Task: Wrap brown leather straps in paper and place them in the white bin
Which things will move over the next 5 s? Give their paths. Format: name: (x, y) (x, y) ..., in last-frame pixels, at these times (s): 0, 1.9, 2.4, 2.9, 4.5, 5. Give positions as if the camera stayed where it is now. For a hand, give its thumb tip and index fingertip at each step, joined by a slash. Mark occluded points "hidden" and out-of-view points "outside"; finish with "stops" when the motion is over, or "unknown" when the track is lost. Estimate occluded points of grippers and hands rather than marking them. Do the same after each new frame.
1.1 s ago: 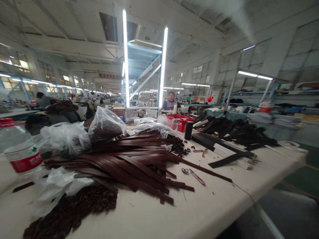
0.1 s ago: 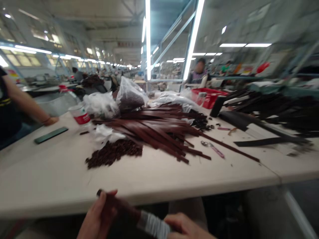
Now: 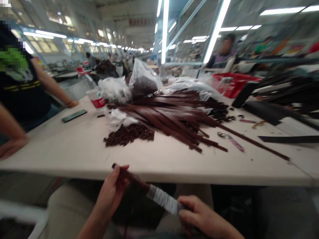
brown leather strap: hidden hidden hidden hidden (143, 161) (144, 182)

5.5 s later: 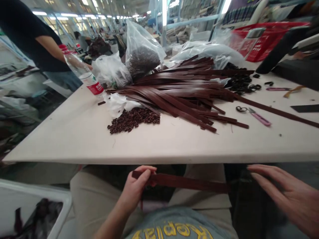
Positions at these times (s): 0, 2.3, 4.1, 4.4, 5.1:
brown leather strap: (180, 182) hidden hidden (194, 176) (186, 183)
small brown leather loop: hidden hidden (131, 140) (154, 160) (160, 168)

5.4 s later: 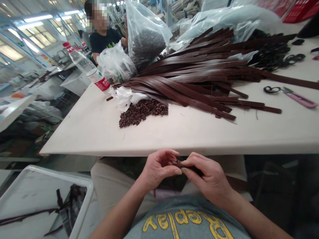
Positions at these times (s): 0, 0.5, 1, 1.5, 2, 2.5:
brown leather strap: (199, 173) (222, 182) (219, 186) (224, 187) (185, 178) (184, 180)
small brown leather loop: (178, 163) (179, 167) (174, 168) (179, 172) (174, 172) (173, 171)
left hand: (182, 173)/(177, 162) (180, 168)/(178, 163) (172, 168)/(172, 166) (180, 176)/(178, 171) (176, 176)/(174, 171) (173, 175)/(171, 168)
right hand: (183, 168)/(181, 170) (182, 169)/(180, 170) (178, 174)/(185, 180) (178, 175)/(182, 182) (181, 181)/(186, 188) (184, 185)/(188, 187)

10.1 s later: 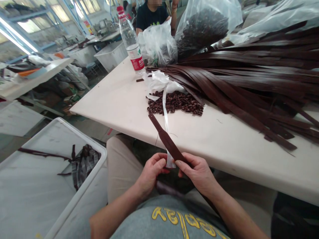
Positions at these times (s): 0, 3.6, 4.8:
brown leather strap: (192, 171) (144, 173) (184, 190)
translucent white paper sleeve: (166, 125) (131, 166) (175, 179)
left hand: (165, 159)/(170, 160) (173, 195)/(173, 189) (158, 160)/(164, 163)
right hand: (175, 161)/(172, 163) (179, 192)/(185, 203) (190, 199)/(204, 213)

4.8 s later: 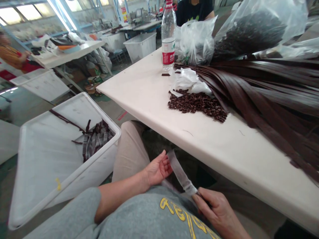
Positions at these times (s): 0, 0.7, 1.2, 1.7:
brown leather strap: (187, 186) (183, 184) (195, 185) (195, 186)
translucent white paper sleeve: (180, 174) (172, 167) (186, 174) (188, 175)
left hand: (168, 153)/(172, 157) (193, 199)/(193, 192) (177, 162)/(178, 162) (183, 166)/(182, 151)
right hand: (192, 195)/(202, 211) (192, 198)/(186, 193) (207, 205)/(205, 207) (197, 190)/(198, 203)

